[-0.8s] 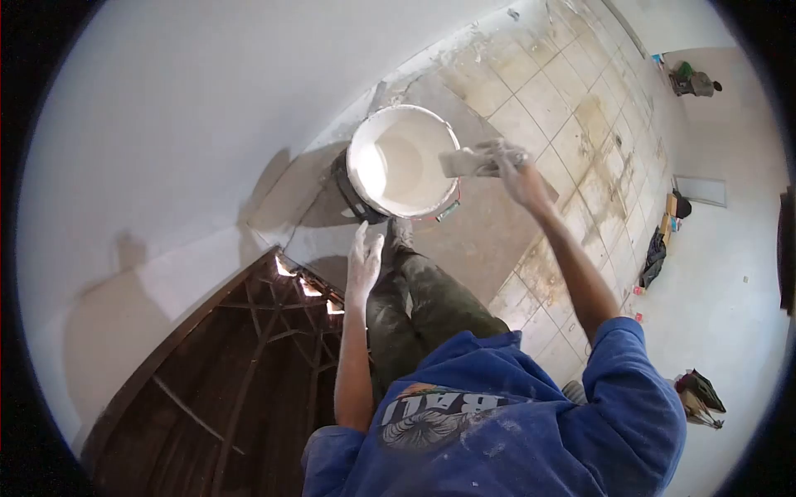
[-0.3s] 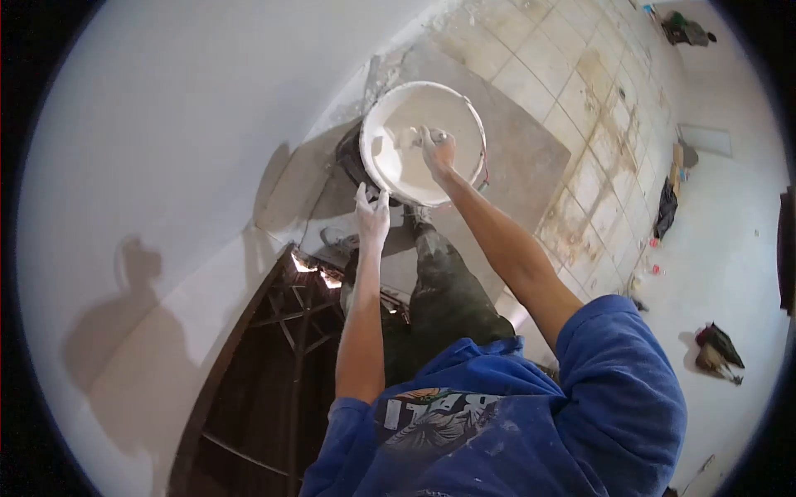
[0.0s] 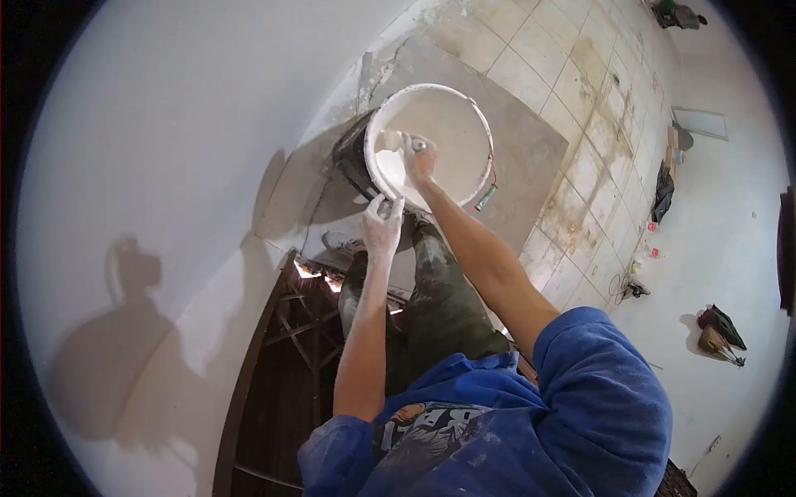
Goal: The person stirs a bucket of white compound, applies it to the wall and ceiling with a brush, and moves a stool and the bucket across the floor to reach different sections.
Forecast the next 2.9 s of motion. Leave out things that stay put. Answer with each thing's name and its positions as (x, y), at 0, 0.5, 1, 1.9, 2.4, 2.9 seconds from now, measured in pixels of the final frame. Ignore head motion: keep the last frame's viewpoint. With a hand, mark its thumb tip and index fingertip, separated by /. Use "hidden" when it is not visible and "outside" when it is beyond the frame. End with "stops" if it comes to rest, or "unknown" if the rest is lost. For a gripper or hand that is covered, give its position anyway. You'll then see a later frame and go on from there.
wide paint brush: (396, 142) (412, 129) (436, 132) (435, 147) (443, 124) (457, 124)
left hand: (398, 199)/(386, 195) (395, 198)/(384, 195) (425, 203)/(394, 201) (442, 202)/(406, 192) (446, 201)/(412, 194) (410, 207)/(403, 205)
right hand: (404, 134)/(406, 138) (428, 128)/(423, 129) (450, 141)/(445, 134) (441, 149)/(438, 139) (453, 124)/(447, 121) (471, 123)/(466, 121)

